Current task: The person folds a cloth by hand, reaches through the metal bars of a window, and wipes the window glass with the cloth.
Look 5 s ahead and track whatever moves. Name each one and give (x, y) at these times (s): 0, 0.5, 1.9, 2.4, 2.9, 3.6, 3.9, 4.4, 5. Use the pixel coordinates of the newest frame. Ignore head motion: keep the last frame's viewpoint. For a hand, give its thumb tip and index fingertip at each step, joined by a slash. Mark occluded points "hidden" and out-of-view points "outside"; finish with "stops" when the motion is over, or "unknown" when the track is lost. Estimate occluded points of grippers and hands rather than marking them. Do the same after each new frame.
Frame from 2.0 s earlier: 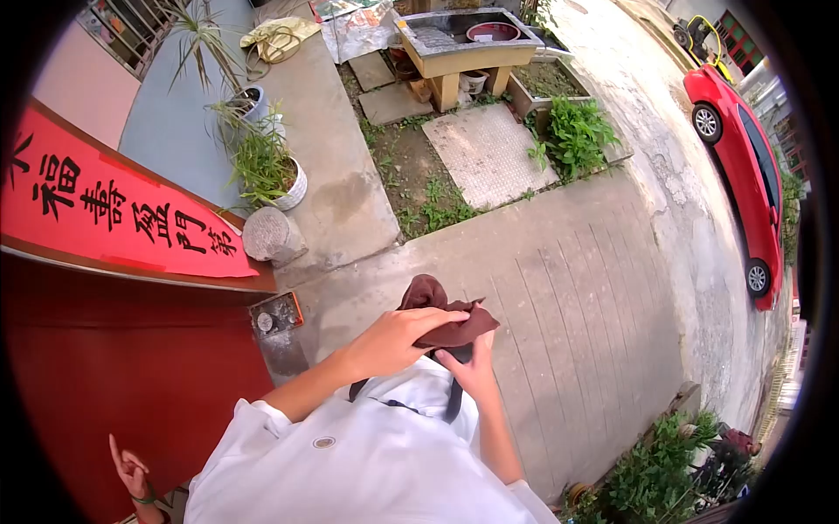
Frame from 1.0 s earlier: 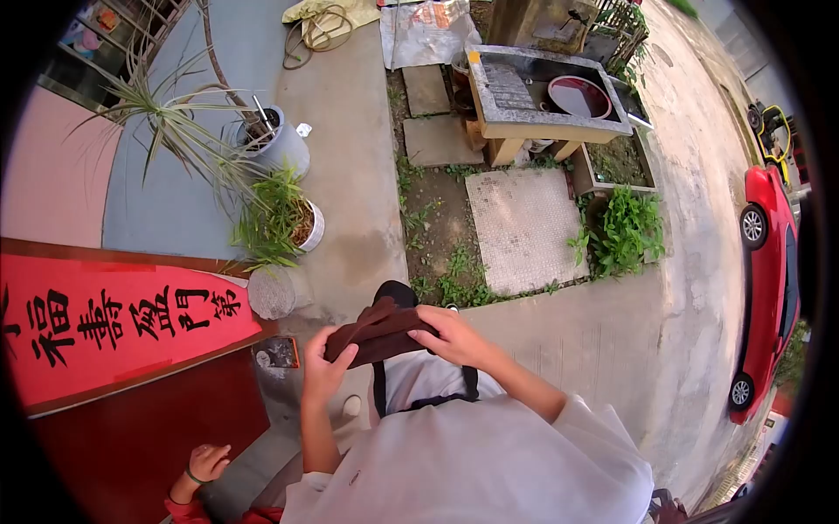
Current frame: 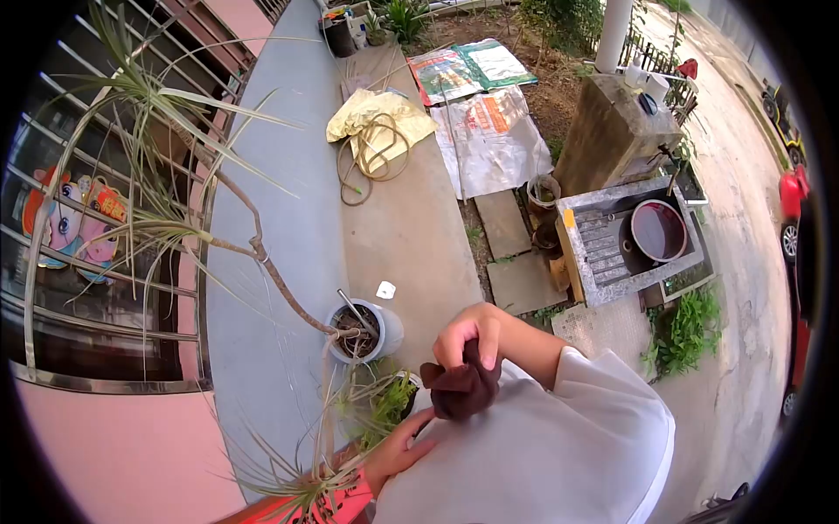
dark brown cloth: (461, 385) (421, 156) (333, 9) outside outside outside outside outside outside
left hand: (434, 443)/(438, 412) (374, 235)/(377, 227) (325, 12)/(318, 11) outside outside outside outside outside outside
right hand: (494, 368)/(481, 374) (431, 138)/(429, 160) (342, 5)/(343, 8) outside outside outside outside outside outside

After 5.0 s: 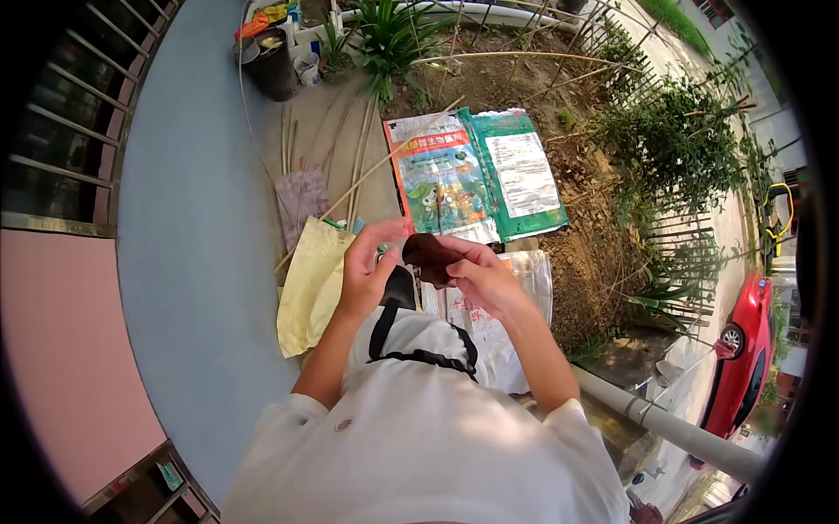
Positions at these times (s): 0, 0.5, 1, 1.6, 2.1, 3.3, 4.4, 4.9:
dark brown cloth: (430, 258) (358, 176) (260, 128) (245, 62) (214, 58) (225, 30) (193, 49) (170, 39)
left hand: (404, 253)/(408, 223) (336, 189)/(336, 176) (252, 154)/(245, 151) (216, 97)/(214, 94) (189, 92)/(195, 87) (223, 34)/(224, 33) (189, 63)/(186, 60) (169, 53)/(167, 53)
right hand: (449, 271)/(426, 239) (383, 175)/(365, 172) (276, 98)/(270, 100) (237, 45)/(233, 46) (215, 38)/(215, 43) (233, 16)/(232, 20) (196, 38)/(194, 39) (173, 24)/(172, 24)

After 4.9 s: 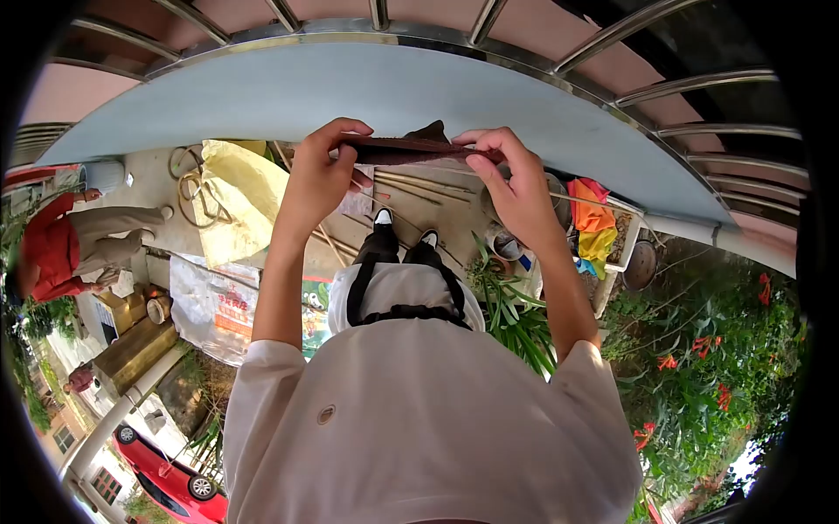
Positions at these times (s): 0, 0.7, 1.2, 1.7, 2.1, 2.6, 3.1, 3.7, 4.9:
dark brown cloth: (406, 147) (361, 193) (352, 163) (374, 168) (389, 128) (368, 128) (324, 137) (430, 2) (625, 46)
left hand: (347, 151)/(368, 136) (318, 180)/(315, 161) (288, 179)/(289, 161) (295, 163)/(291, 162) (294, 74)/(325, 72) (251, 1)/(289, 3) outside unknown
right hand: (469, 158)/(479, 151) (416, 150)/(432, 141) (407, 121)/(425, 114) (416, 122)/(442, 110) (501, 53)/(491, 69) (379, 104)/(371, 79) (327, 86)/(271, 7) unknown

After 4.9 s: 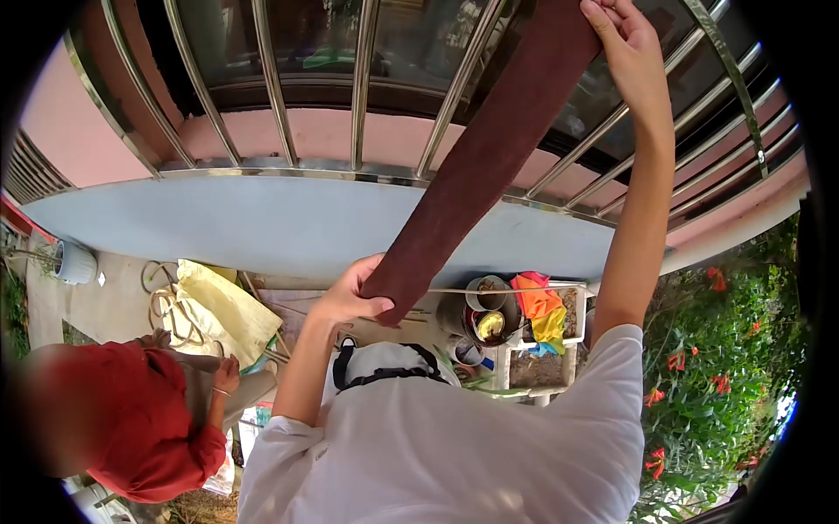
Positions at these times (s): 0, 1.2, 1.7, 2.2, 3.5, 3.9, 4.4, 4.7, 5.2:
dark brown cloth: (488, 157) (392, 244) (430, 182) (406, 218) (461, 310) (465, 264) (480, 246) (495, 225) (535, 231)
left hand: (391, 307)/(406, 262) (303, 262)/(341, 241) (360, 212)/(358, 196) (392, 191)/(384, 196) (451, 304)/(445, 309) (460, 264)/(452, 269) (471, 231)/(464, 233) (490, 201)/(486, 206) (541, 168)/(534, 169)
right hand: (585, 4)/(584, 5) (411, 211)/(409, 187) (488, 136)/(481, 112) (412, 238)/(428, 236) (468, 322)/(476, 323) (478, 279)/(482, 278) (468, 263)/(479, 224) (492, 244)/(492, 213) (545, 230)/(526, 223)

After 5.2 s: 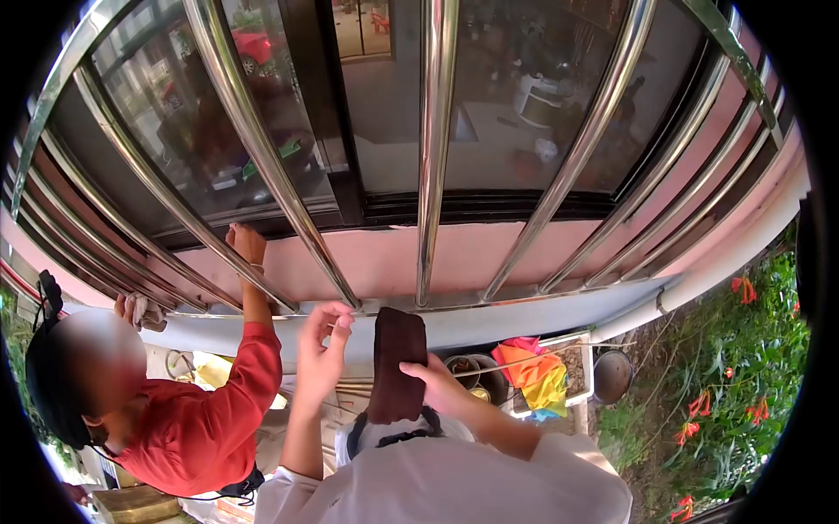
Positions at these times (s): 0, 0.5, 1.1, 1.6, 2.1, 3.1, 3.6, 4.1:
dark brown cloth: (397, 364) (375, 238) (316, 59) (300, 91) outside (320, 188) (287, 56) (326, 134)
left hand: (347, 315)/(348, 314) (300, 223)/(266, 188) (324, 200)/(310, 192) (316, 197)/(311, 204) (330, 207)/(323, 198) (320, 200)/(315, 203) (328, 204)/(318, 195) (315, 195)/(318, 195)
right hand: (403, 364)/(393, 351) (376, 238)/(384, 205) (315, 59)/(344, 36) (316, 94)/(319, 68) outside (340, 193)/(331, 168) (296, 51)/(295, 24) (321, 128)/(349, 108)

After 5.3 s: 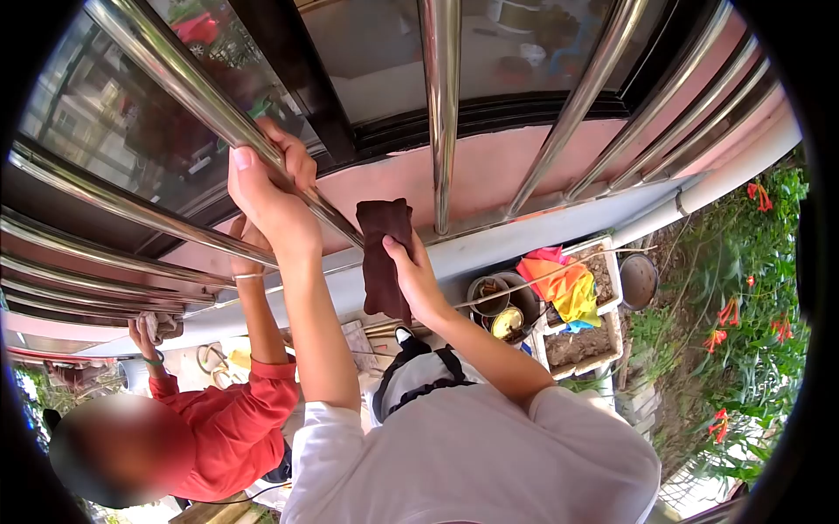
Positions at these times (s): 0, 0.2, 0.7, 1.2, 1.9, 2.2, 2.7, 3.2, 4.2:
dark brown cloth: (384, 255) (383, 260) (369, 187) outside hidden hidden hidden hidden (205, 37)
left hand: (233, 145)/(278, 133) (231, 145)/(279, 133) (235, 149)/(287, 140) (258, 146)/(294, 151) (228, 124)/(180, 56) (195, 116)/(198, 37) (142, 95)/(176, 30) (219, 147)/(257, 84) (255, 122)/(274, 115)
right hand: (387, 239)/(383, 221) (387, 240)/(383, 223) (362, 161)/(372, 141) outside unknown

